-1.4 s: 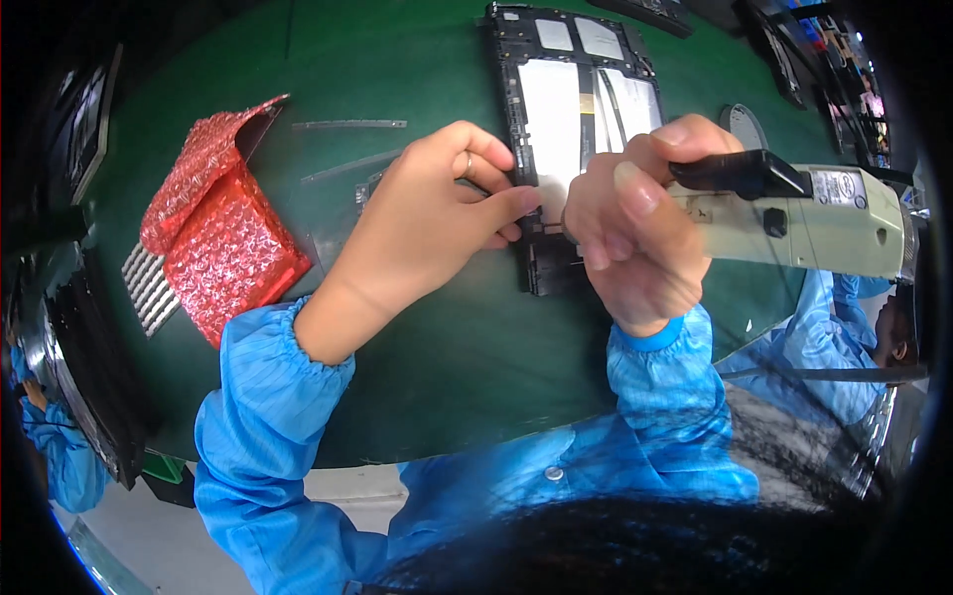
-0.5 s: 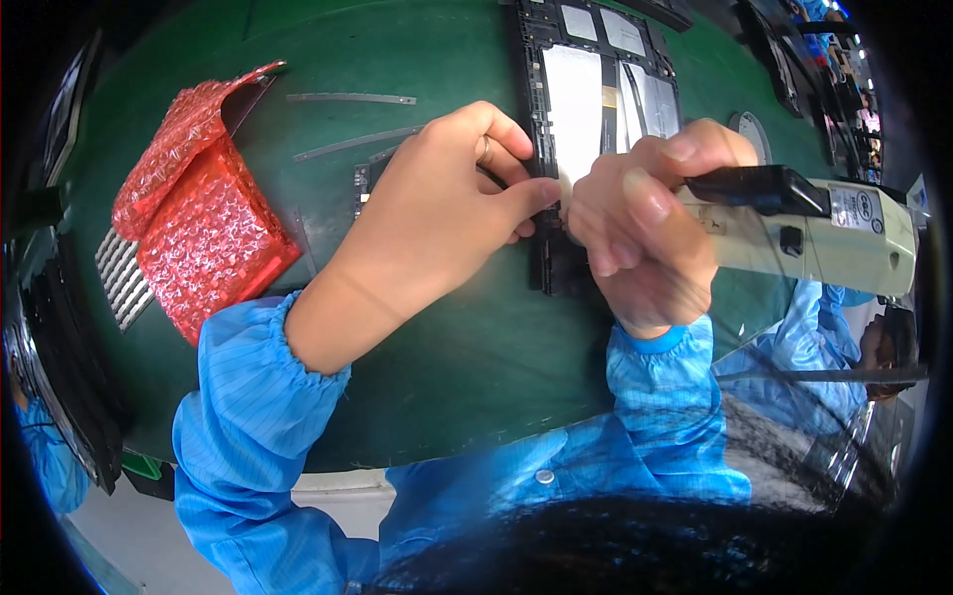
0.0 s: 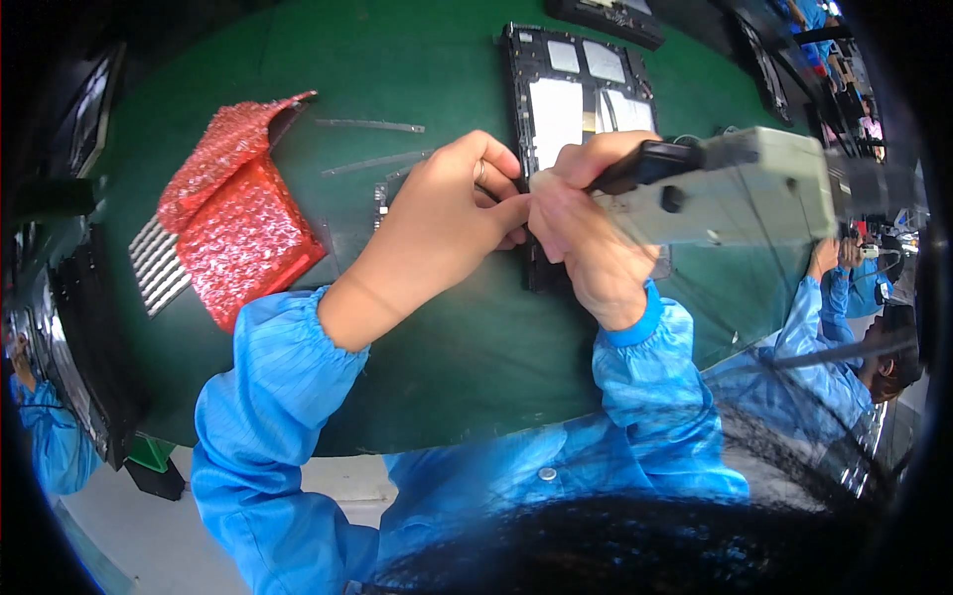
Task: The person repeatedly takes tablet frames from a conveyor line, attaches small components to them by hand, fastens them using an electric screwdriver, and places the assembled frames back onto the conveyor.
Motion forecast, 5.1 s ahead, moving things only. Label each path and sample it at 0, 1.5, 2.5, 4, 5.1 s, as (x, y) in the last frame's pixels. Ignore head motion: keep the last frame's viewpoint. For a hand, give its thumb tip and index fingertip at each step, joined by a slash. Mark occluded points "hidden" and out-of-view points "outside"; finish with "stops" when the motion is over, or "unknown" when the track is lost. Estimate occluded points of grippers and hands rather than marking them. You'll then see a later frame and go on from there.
pale green electric screwdriver: (715, 190) (834, 209) (818, 201) (840, 238) (819, 237)
black tablet frame with silver panels: (584, 141) outside outside outside hidden
black tablet frame with silver panels: (605, 16) (605, 16) outside (619, 209) (619, 209)
strip of small circuit boards: (386, 196) (386, 196) (386, 196) (445, 225) (428, 222)
left hand: (527, 201)/(512, 181) outside outside (410, 226)/(394, 197) (545, 271)/(535, 252)
right hand: (539, 185)/(567, 168) (791, 178)/(793, 156) (767, 172)/(774, 153) (795, 207)/(795, 153) (734, 203)/(711, 116)

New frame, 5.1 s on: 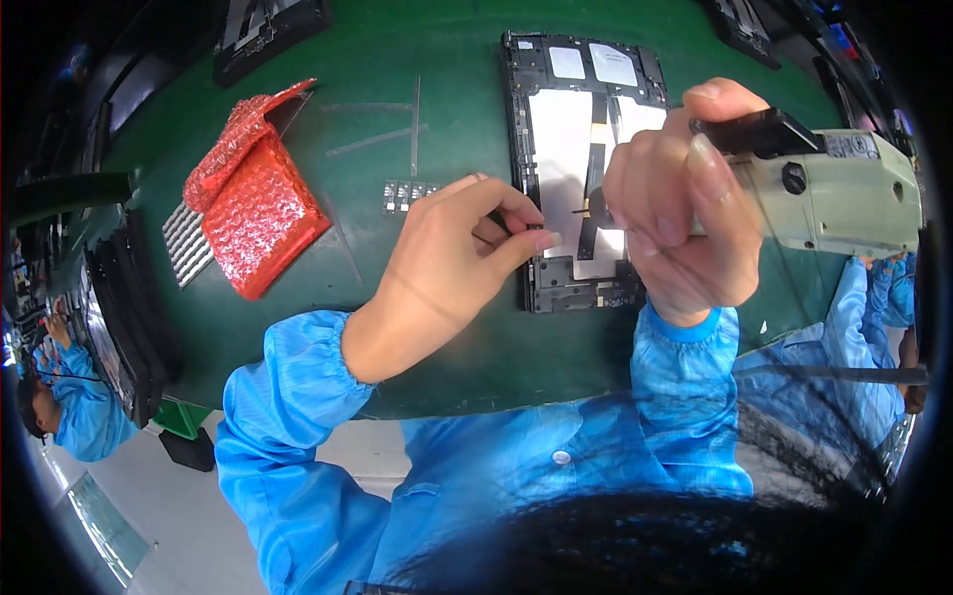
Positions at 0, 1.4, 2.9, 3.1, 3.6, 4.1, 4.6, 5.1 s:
pale green electric screwdriver: (816, 190) (712, 174) (825, 173) (816, 162) (841, 175) (738, 226) (717, 226) (720, 228)
black tablet frame with silver panels: (587, 171) (555, 156) (614, 162) (612, 159) (604, 158) (552, 145) stops
left hand: (533, 241)/(524, 221) (543, 246)/(513, 207) (517, 250)/(493, 217) (519, 249)/(495, 216) (530, 245)/(504, 213) (528, 232)/(519, 212) stops
right hand: (696, 148)/(665, 56) (555, 184)/(581, 133) (748, 129)/(758, 106) (737, 128)/(747, 103) (770, 128)/(774, 88) (594, 215)/(619, 142) (556, 222)/(585, 162) (563, 220)/(597, 170)

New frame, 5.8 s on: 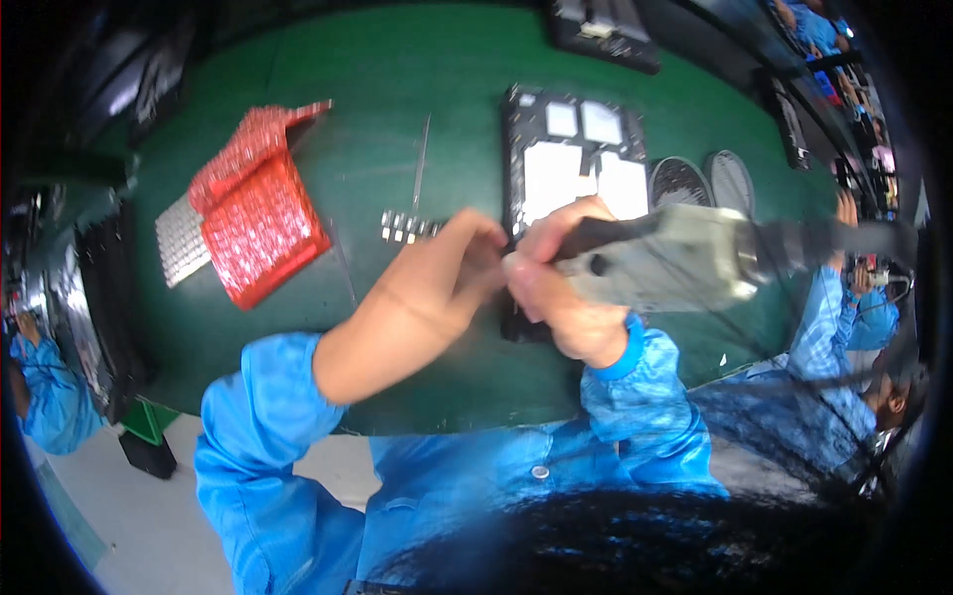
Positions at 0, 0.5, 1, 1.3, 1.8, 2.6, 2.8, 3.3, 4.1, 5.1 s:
pale green electric screwdriver: (663, 260) (844, 273) (781, 204) (776, 209) (766, 203) (812, 239) (808, 234) (809, 235) (810, 237) (694, 254)
black tablet frame with silver panels: (576, 193) (617, 205) outside outside (125, 93) (125, 93) (125, 93) (125, 93) (125, 93) hidden
black tablet frame with silver panels: (600, 30) (600, 30) (600, 30) (600, 30) (575, 1) (565, 228) (565, 228) (565, 228) (565, 228) (560, 215)
strip of small circuit boards: (412, 228) (412, 228) (412, 228) (412, 228) (412, 228) (412, 228) (443, 245) (430, 239) (396, 245) (396, 245)
left hand: (501, 289)/(500, 246) (512, 294)/(483, 219) (326, 12)/(335, 10) (343, 7)/outside (510, 33)/outside (449, 312)/(451, 248) (442, 259)/(451, 216) (451, 246)/(446, 229) (498, 295)/(505, 274) (510, 303)/(487, 271)
right hand: (508, 265)/(539, 245) (799, 226)/(804, 198) (725, 177)/(734, 162) (716, 182)/(724, 165) (711, 179)/(720, 164) (774, 207)/(775, 176) (768, 203)/(768, 173) (764, 201)/(764, 170) (759, 204)/(758, 171) (544, 250)/(551, 193)

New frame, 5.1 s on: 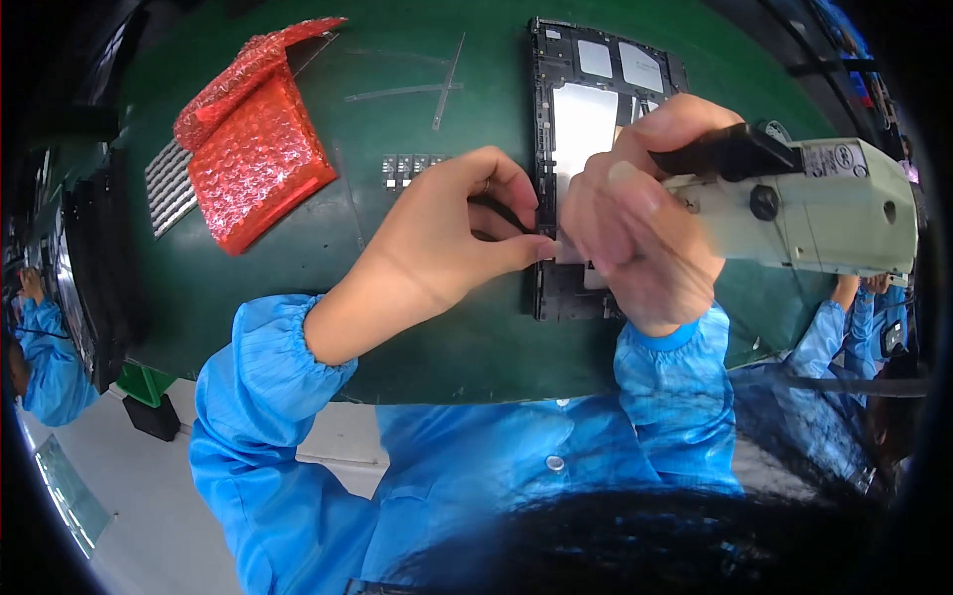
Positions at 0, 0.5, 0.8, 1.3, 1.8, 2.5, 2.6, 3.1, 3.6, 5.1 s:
pale green electric screwdriver: (797, 205) (776, 193) (769, 190) (745, 166) (843, 192) (850, 212) (849, 211) (866, 251) (781, 274) (842, 189)
black tablet frame with silver panels: (608, 156) (608, 154) (608, 150) (608, 147) (598, 166) (610, 172) (609, 173) (617, 168) (605, 159) outside
left hand: (548, 249)/(523, 210) (549, 250)/(524, 214) (548, 251)/(523, 216) (539, 247)/(525, 207) (527, 244)/(515, 203) (516, 251)/(500, 211) (517, 251)/(500, 211) (546, 240)/(522, 210) (549, 238)/(530, 209) (610, 4)/outside
right hand: (617, 175)/(627, 107) (587, 175)/(613, 108) (576, 184)/(592, 126) (538, 181)/(568, 164) (691, 148)/(728, 90) (789, 162)/(800, 144) (788, 163)/(800, 148) (773, 213)/(801, 140) (607, 236)/(684, 170) (773, 154)/(783, 133)

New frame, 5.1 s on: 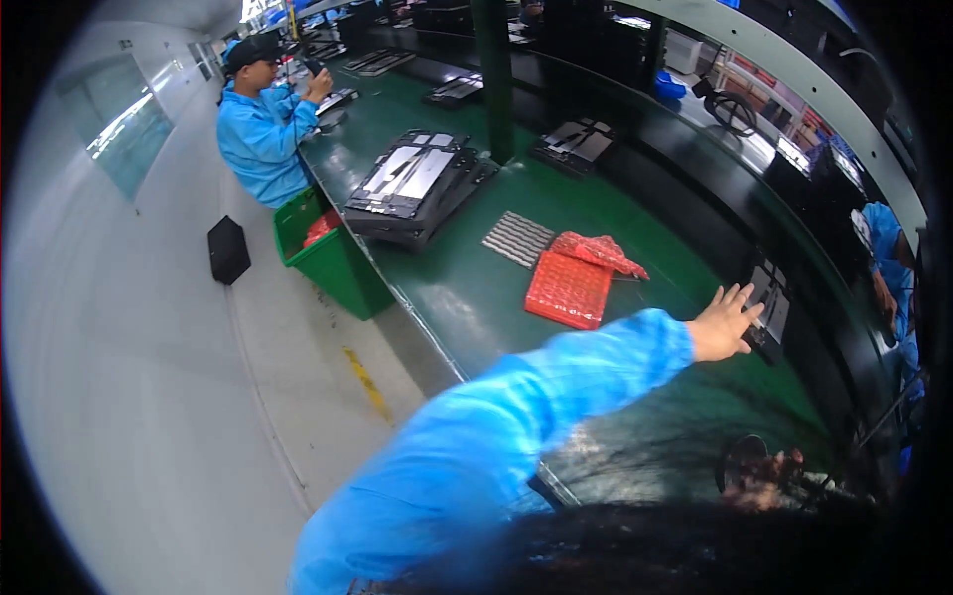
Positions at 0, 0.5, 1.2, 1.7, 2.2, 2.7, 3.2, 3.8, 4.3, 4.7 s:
pale green electric screwdriver: (812, 488) (808, 505) (803, 530) (808, 500) (806, 506) (811, 497) (808, 494) (807, 487) (813, 506) (791, 458)
black tablet frame with silver panels: (767, 309) (745, 284) stops
black tablet frame with silver panels: (407, 174) (408, 178) (486, 171) (697, 425) stops
strip of small circuit boards: (624, 364) (624, 364) (624, 364) (624, 364) (629, 376) (630, 361) (646, 371) (638, 363) (632, 357) (632, 357)
left hand: (744, 350)/(758, 305) (366, 234)/(362, 193) (398, 210)/(414, 206) (630, 443)/(634, 415) (622, 388)/(636, 368) (633, 375)/(636, 364) (643, 370)/(652, 363) (633, 383)/(642, 365) (652, 427)/(658, 420) (649, 429)/(655, 416)
right hand: (775, 459)/(790, 451) (786, 495)/(797, 480) (785, 499)/(805, 488) (787, 465)/(800, 461) (790, 475)/(801, 465) (793, 463)/(806, 456) (788, 461)/(799, 457) (782, 454)/(795, 452) (802, 478)/(819, 457) (758, 426)/(775, 410)

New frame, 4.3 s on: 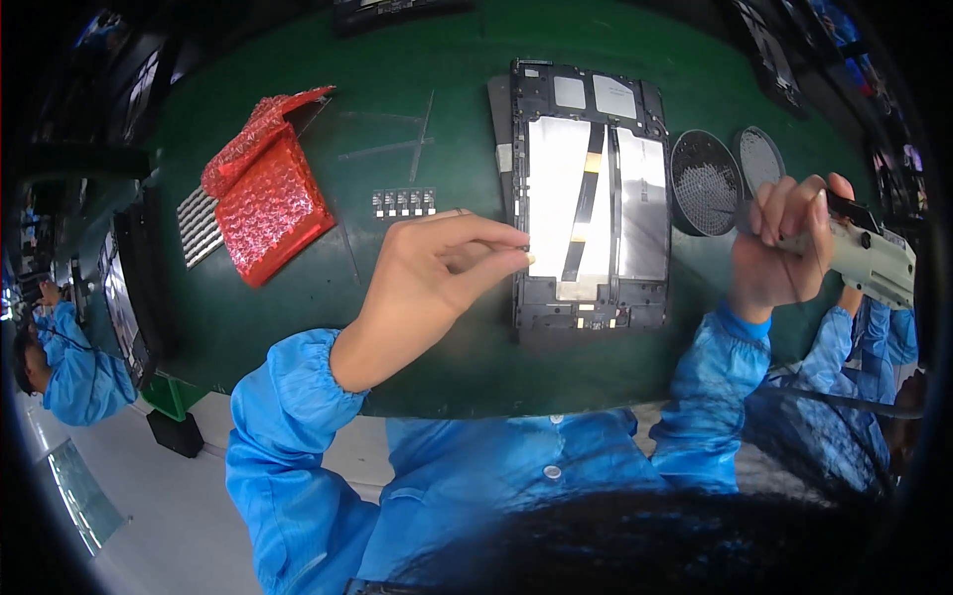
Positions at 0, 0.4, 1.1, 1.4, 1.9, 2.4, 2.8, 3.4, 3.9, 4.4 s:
pale green electric screwdriver: (864, 256) (819, 231) (700, 180) (689, 179) (674, 156) (662, 130) (831, 196) (820, 187) (844, 212) (703, 246)
black tablet frame with silver panels: (591, 196) (591, 196) (582, 182) (582, 183) (580, 203) (573, 209) (585, 198) (590, 197) (588, 191) (583, 179)
left hand: (516, 262)/(518, 240) (517, 262)/(511, 235) (524, 261)/(502, 227) (523, 267)/(506, 230) (520, 261)/(504, 231) (497, 259)/(486, 228) (498, 269)/(481, 243) (498, 275)/(483, 247) (523, 252)/(504, 238) (521, 253)/(506, 236)
right hand: (822, 206)/(828, 156) (705, 182)/(716, 121) (543, 183)/(555, 133) (537, 184)/(549, 136) (500, 189)/(515, 157) (530, 175)/(534, 122) (766, 150)/(782, 136) (748, 146)/(761, 131) (767, 163)/(783, 115) (558, 227)/(605, 164)

